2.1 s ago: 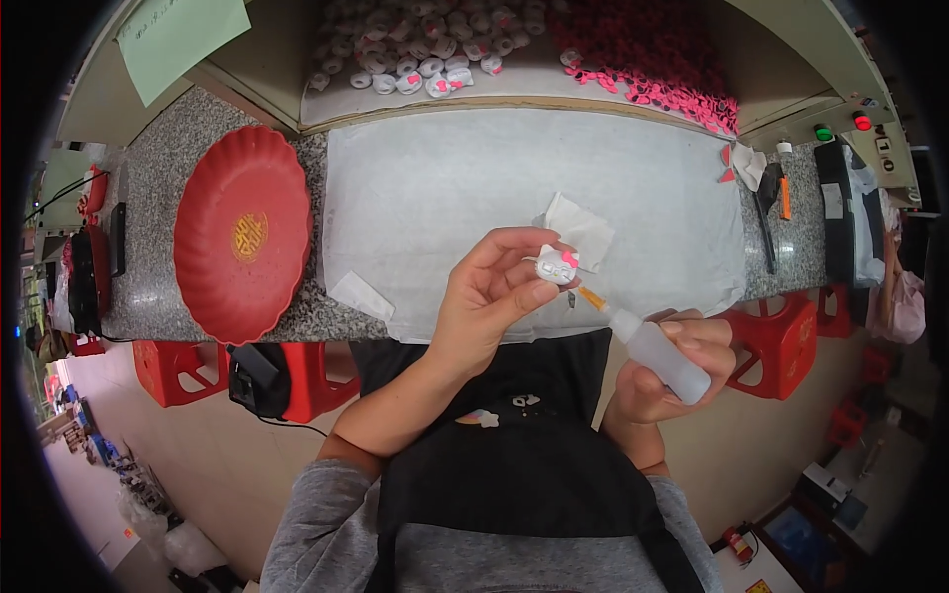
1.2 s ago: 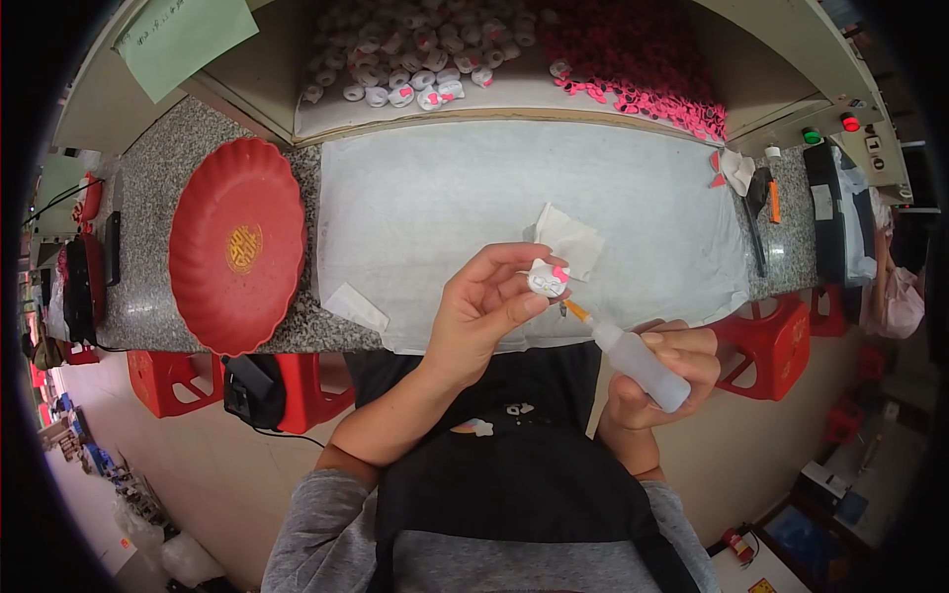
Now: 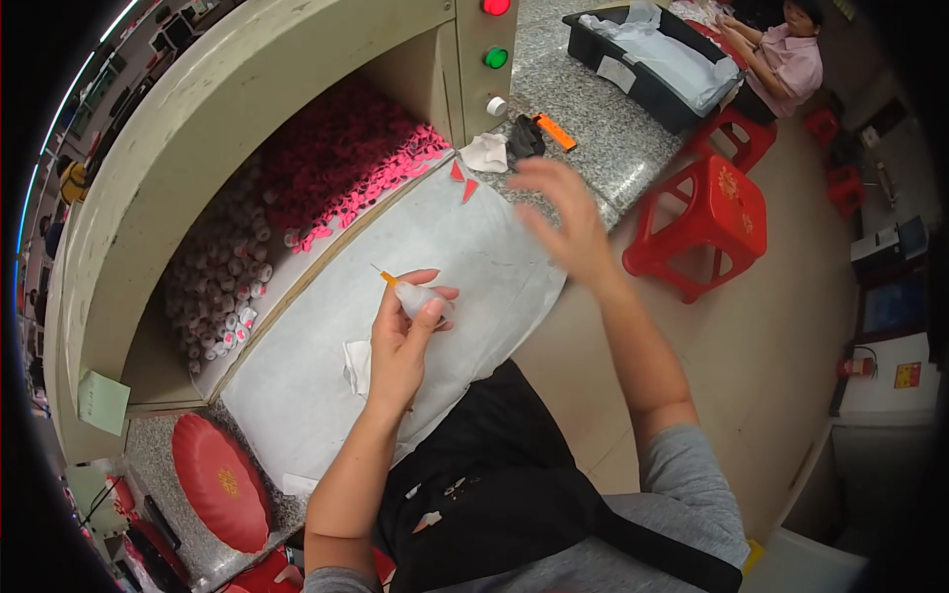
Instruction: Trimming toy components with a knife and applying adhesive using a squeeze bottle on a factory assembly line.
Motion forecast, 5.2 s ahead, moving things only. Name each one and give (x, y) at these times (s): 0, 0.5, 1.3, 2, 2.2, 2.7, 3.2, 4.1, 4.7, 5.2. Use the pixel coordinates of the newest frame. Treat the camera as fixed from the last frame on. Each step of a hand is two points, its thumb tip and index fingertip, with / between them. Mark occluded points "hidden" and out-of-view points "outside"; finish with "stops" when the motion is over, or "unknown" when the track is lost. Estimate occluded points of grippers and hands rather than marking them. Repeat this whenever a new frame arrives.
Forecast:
translucent glue bottle with orange needle tip: (420, 301) (524, 318) (585, 352) (583, 353) (583, 353) (582, 356) (581, 355) (468, 305) (475, 290) (572, 275)
orange lighter: (555, 130) (607, 150) (631, 327) (625, 327) (625, 327) (625, 326) (624, 327) (549, 103) (545, 118) (545, 118)
left hand: (441, 301)/(434, 270) (539, 328)/(533, 289) (594, 361)/(590, 339) (593, 363)/(586, 342) (591, 364)/(585, 342) (592, 365)/(586, 342) (591, 365)/(585, 342) (484, 310)/(480, 282) (493, 307)/(454, 251) (530, 159)/(519, 156)
right hand: (525, 205)/(524, 181) (607, 169)/(609, 141) (655, 316)/(618, 321) (647, 314)/(615, 328) (648, 314)/(615, 329) (648, 314)/(615, 330) (645, 315)/(614, 331) (559, 115)/(557, 102) (483, 299)/(469, 267) (574, 276)/(570, 247)

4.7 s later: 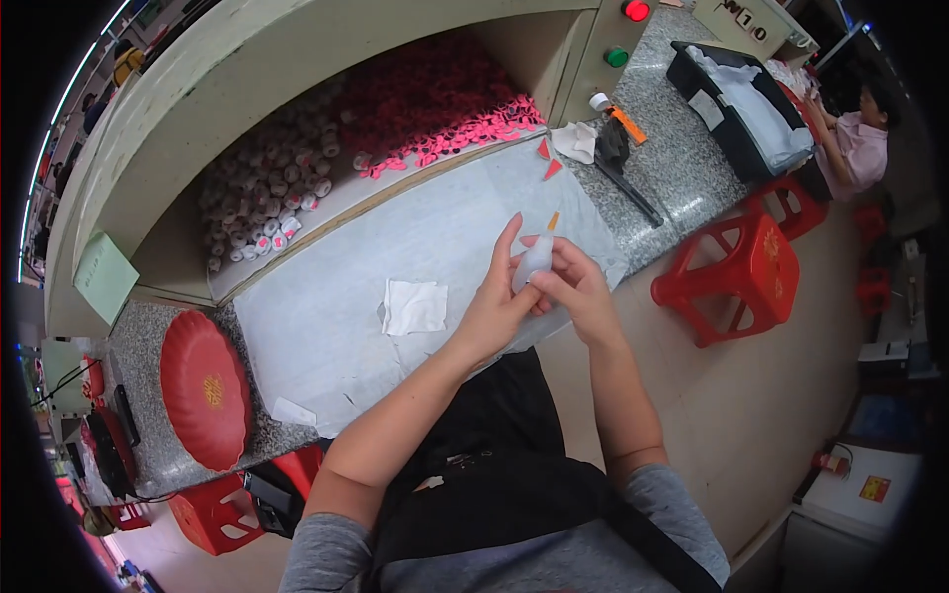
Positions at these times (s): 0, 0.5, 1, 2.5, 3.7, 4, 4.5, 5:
translucent glue bottle with orange needle tip: (534, 262) (622, 276) (632, 263) (601, 294) (474, 327) (445, 301) (379, 343) (447, 325)
white toy cat head with pink bow: (360, 162) (360, 162) (360, 162) (360, 162) (342, 179) (282, 377) (292, 360) (350, 344)
dark gray sandpaper scrap: (612, 142) (615, 141) (643, 192) (588, 209) (563, 186) stops
left hand: (548, 284)/(521, 220) (609, 157)/(599, 152) (628, 189)/(622, 190) (564, 230)/(562, 220) (347, 190)/(347, 167) (290, 382)/(280, 361) (294, 370)/(290, 343) (354, 362)/(348, 323)
right hand: (540, 273)/(532, 240) (625, 277)/(625, 250) (627, 267)/(646, 232) (606, 301)/(605, 255) (473, 333)/(464, 280) (448, 301)/(436, 257) (385, 349)/(375, 305) (453, 331)/(448, 293)

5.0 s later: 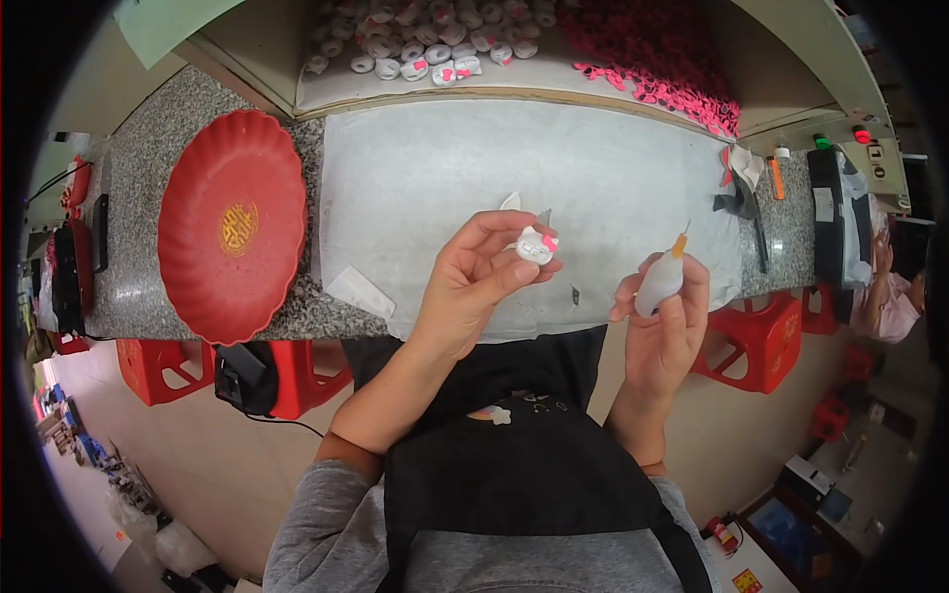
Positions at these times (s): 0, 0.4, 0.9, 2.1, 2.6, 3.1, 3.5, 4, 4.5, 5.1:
translucent glue bottle with orange needle tip: (660, 282) (686, 290) (644, 330) (632, 340) (631, 342) (635, 338) (639, 340) (637, 342) (635, 342) (626, 344)
white toy cat head with pink bow: (535, 246) (547, 261) (538, 253) (536, 253) (534, 251) (532, 249) (539, 256) stops
left hand: (531, 270)/(532, 216) (548, 289)/(547, 235) (539, 278)/(529, 221) (539, 278)/(532, 222) unknown
right hand: (672, 293)/(671, 250) (701, 308)/(698, 268) (614, 352)/(667, 318) (591, 357)/(658, 328) (586, 358)/(656, 331) (594, 348)/(658, 328) (598, 350)/(663, 329) (597, 353)/(660, 332) (595, 352)/(659, 332) (587, 352)/(649, 334)

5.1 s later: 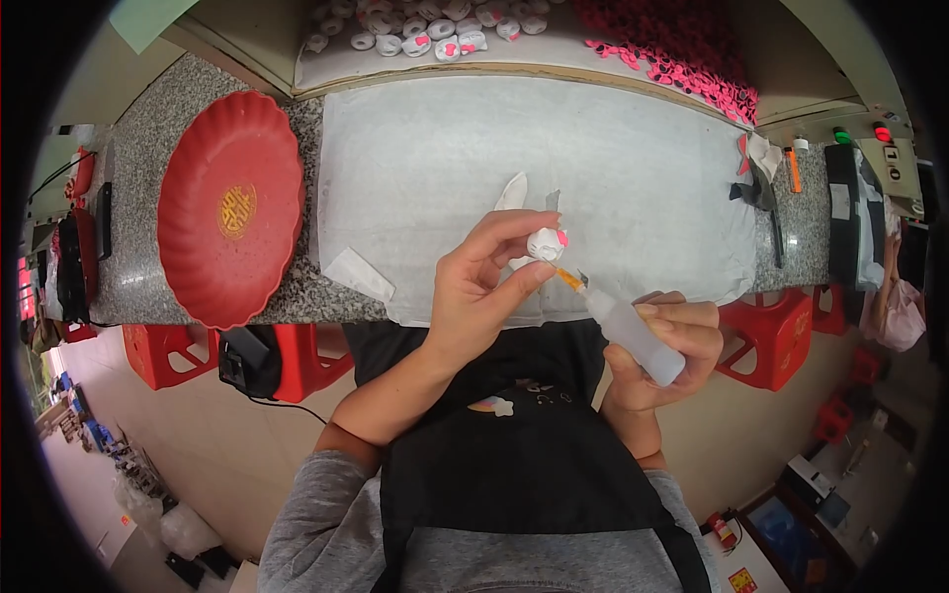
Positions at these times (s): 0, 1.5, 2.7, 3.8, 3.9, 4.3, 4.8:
translucent glue bottle with orange needle tip: (635, 337) (608, 40) (654, 278) (631, 291) (623, 292) (632, 291) (629, 300)
white toy cat head with pink bow: (546, 243) hidden (572, 231) (579, 256) (582, 263) (582, 271) (579, 281)
small pink and black toy sunglasses: hidden hidden (589, 262) (585, 270) (587, 280) (582, 284) (581, 291)
right hand: (592, 343)/(660, 327) (603, 51)/(615, 42) (609, 265)/(616, 262) (583, 283)/(602, 247) (573, 293)/(586, 239) (574, 293)/(580, 240) (568, 301)/(577, 253)

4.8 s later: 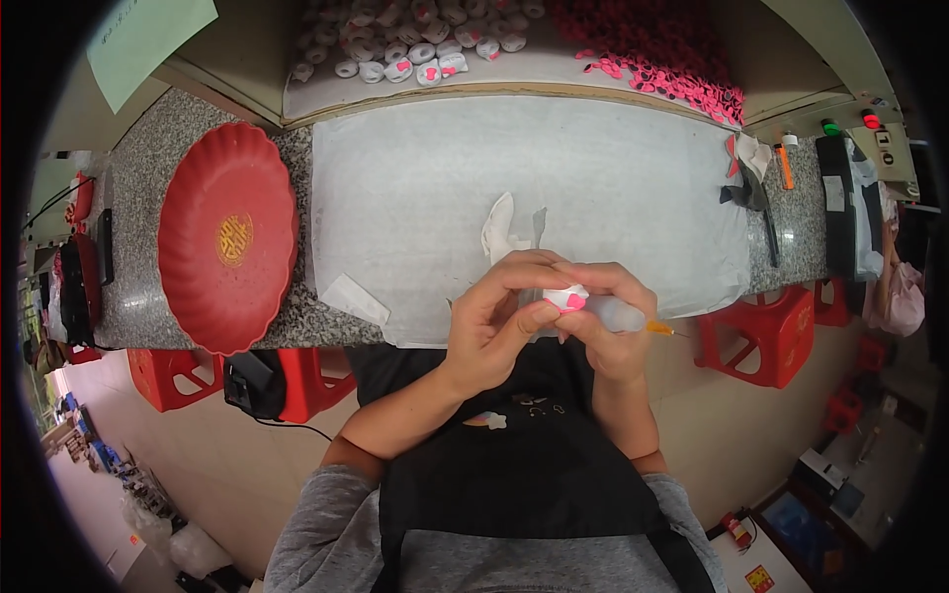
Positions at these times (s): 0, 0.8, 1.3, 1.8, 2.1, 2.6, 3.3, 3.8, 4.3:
translucent glue bottle with orange needle tip: (617, 314) (617, 320) (616, 320) (609, 314) (610, 314) (612, 311) (610, 294) (597, 299) (608, 301)
white toy cat head with pink bow: (565, 298) (563, 308) (567, 300) (558, 292) (560, 294) (561, 303) (541, 267) (548, 274) (554, 283)
small pink and black toy sunglasses: (568, 308) (567, 317) (561, 307) (553, 302) (553, 303) (565, 312) (546, 264) (550, 259) (559, 293)
left hand: (553, 311)/(564, 284) (552, 324)/(555, 293) (550, 314)/(561, 277) (545, 311)/(557, 274) (546, 312)/(558, 275) (549, 317)/(556, 286) (534, 274)/(537, 259) (524, 250)/(540, 265) (543, 295)/(544, 261)
right hand: (556, 318)/(563, 270) (560, 326)/(562, 279) (567, 316)/(565, 265) (565, 310)/(560, 261) (566, 311)/(560, 263) (556, 322)/(558, 272) (556, 294)/(564, 237) (547, 289)/(562, 255) (557, 298)/(571, 247)

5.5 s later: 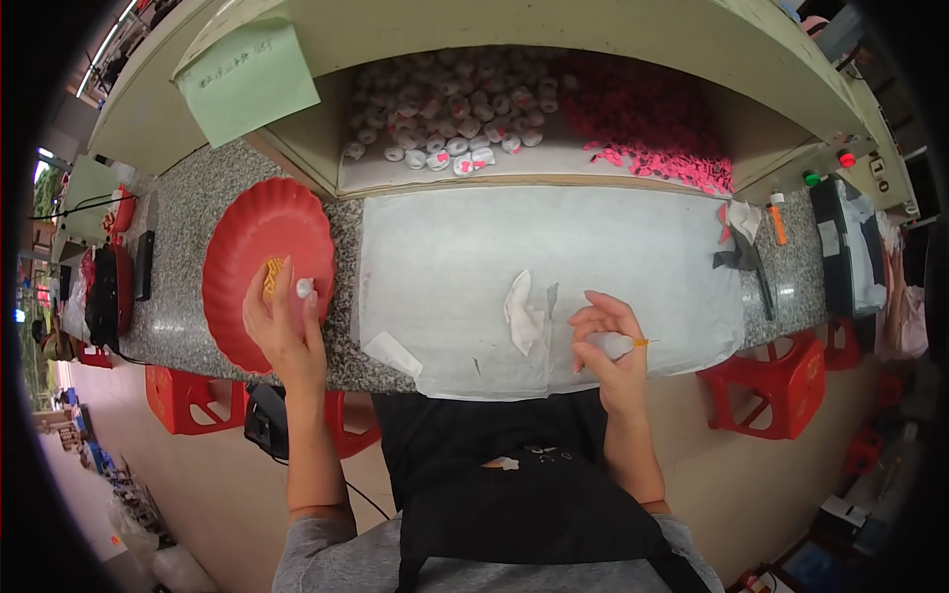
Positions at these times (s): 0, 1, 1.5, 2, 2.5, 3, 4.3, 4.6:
translucent glue bottle with orange needle tip: (608, 345) (634, 343) (667, 337) (632, 385) (616, 398) (613, 402) stops
white toy cat head with pink bow: (305, 288) (258, 249) stops
white toy cat head with pink bow: hidden (557, 79) (531, 310) (527, 330) (531, 330) (529, 332) (533, 340) (536, 342)
left hand: (313, 292)/(301, 266) (566, 98)/(563, 73) (530, 334)/(539, 293) (524, 353)/(517, 309) (527, 352)/(520, 308) (527, 354)/(519, 309) (536, 365)/(528, 321) (538, 368)/(530, 326)
right hand: (577, 346)/(587, 295) (630, 359)/(641, 324) (683, 350)/(680, 317) (623, 411)/(664, 366) (586, 428)/(648, 387) (578, 431)/(641, 393) stops

